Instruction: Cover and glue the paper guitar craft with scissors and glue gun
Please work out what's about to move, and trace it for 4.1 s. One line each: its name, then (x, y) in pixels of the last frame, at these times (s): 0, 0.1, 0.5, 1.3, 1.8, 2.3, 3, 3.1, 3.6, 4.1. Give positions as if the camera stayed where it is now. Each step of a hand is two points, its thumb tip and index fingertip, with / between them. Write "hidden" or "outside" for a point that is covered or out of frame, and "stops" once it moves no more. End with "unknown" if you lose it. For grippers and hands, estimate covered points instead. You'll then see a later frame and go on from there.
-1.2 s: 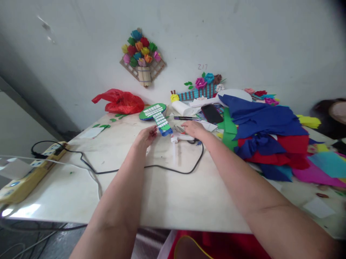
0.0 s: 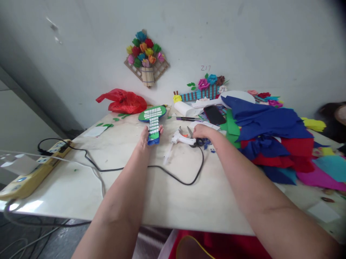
green and blue paper guitar: (154, 120) (152, 118) (143, 109) (133, 111) (131, 113) (125, 116) stops
black-handled scissors: (194, 137) (196, 138) (197, 131) (183, 132) (185, 134) (177, 123) (174, 134) stops
right hand: (195, 138)/(194, 137) (195, 138)/(195, 138) (196, 128)/(194, 128) (185, 134)/(186, 133) (190, 138)/(188, 137) (180, 123)/(174, 126) (175, 141)/(170, 135) stops

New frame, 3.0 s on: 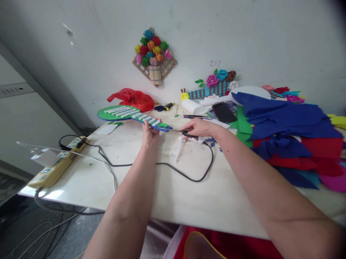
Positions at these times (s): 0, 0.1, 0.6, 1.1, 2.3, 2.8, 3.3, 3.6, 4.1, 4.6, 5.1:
right hand: (183, 139)/(177, 133) (183, 139)/(177, 133) (182, 138)/(179, 132) (182, 138)/(179, 132) (187, 135)/(181, 131) (185, 134)/(180, 130) (185, 134)/(181, 131) (189, 134)/(184, 131) (185, 139)/(180, 135) (181, 138)/(178, 134) (183, 135)/(179, 132)

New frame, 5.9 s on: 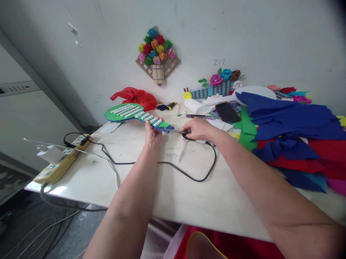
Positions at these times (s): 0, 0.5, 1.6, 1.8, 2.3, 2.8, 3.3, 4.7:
green and blue paper guitar: (139, 115) (139, 115) (143, 114) (145, 113) (149, 111) (149, 110) (148, 111) (142, 110)
black-handled scissors: (183, 132) (184, 132) (195, 122) (202, 123) (208, 128) (208, 128) (205, 121) (183, 132)
left hand: (146, 119)/(153, 115) (146, 120)/(154, 116) (148, 119)/(156, 115) (149, 119)/(157, 114) (152, 119)/(161, 116) (154, 119)/(162, 117) (153, 119)/(162, 117) (152, 116)/(156, 116)
right hand: (184, 137)/(181, 134) (186, 136)/(183, 133) (196, 128)/(193, 124) (202, 126)/(202, 123) (210, 131)/(209, 128) (209, 131)/(209, 128) (206, 125)/(206, 122) (185, 136)/(182, 133)

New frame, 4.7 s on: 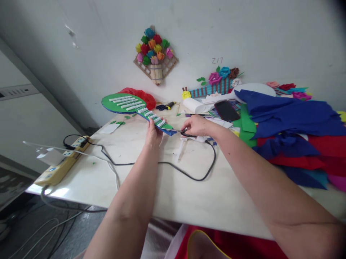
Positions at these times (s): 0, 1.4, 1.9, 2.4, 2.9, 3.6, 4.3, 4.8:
green and blue paper guitar: (140, 110) (142, 111) (137, 113) (138, 113) (139, 114) (149, 114) (155, 116) (162, 108)
black-handled scissors: (182, 132) (182, 131) (181, 131) (179, 131) (184, 124) (187, 122) (182, 125) (178, 124)
left hand: (151, 117)/(155, 116) (151, 117)/(156, 116) (149, 118)/(151, 117) (150, 117)/(152, 116) (149, 118)/(152, 117) (151, 120)/(159, 117) (156, 121)/(163, 118) (164, 117)/(171, 119)
right hand: (184, 135)/(181, 133) (184, 134)/(181, 132) (184, 134)/(181, 133) (182, 135)/(179, 133) (185, 130)/(182, 127) (184, 128)/(184, 125) (174, 125)/(178, 124) (171, 129)/(175, 123)

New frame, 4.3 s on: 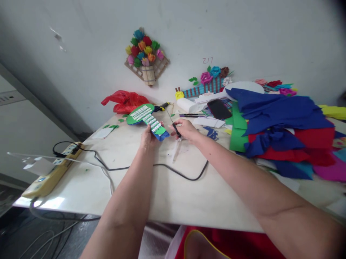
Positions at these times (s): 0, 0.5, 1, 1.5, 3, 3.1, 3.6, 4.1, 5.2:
green and blue paper guitar: (148, 119) (154, 110) (170, 115) (170, 116) (167, 114) (168, 114) stops
black-handled scissors: (175, 127) (171, 125) (178, 122) (187, 119) (203, 130) stops
left hand: (150, 123)/(157, 120) (156, 119)/(164, 121) (167, 122)/(163, 117) (167, 132)/(169, 125) (165, 129)/(167, 125) (165, 129)/(168, 125) (166, 128)/(168, 125) (165, 131)/(170, 125) (165, 132)/(170, 127)
right hand: (167, 126)/(171, 126) (164, 131)/(168, 125) (172, 128)/(174, 121) (182, 123)/(185, 121) (170, 129)/(170, 135) (171, 130)/(171, 135) (172, 130)/(171, 135) (172, 130)/(171, 134) (173, 129)/(170, 128)

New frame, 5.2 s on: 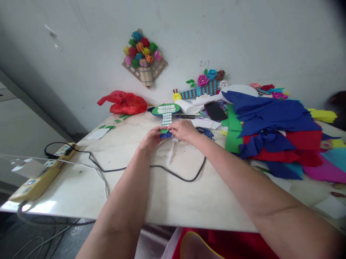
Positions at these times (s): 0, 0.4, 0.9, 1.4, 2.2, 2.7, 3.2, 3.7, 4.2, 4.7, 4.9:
left hand: (162, 133)/(167, 128) (161, 131)/(167, 128) (166, 132)/(169, 131) (163, 130)/(167, 129) (163, 130)/(167, 129) (163, 130)/(166, 130) (163, 130)/(167, 130) (163, 127)/(165, 121) (158, 125)/(154, 127) (163, 130)/(156, 128) (163, 129)/(158, 129)

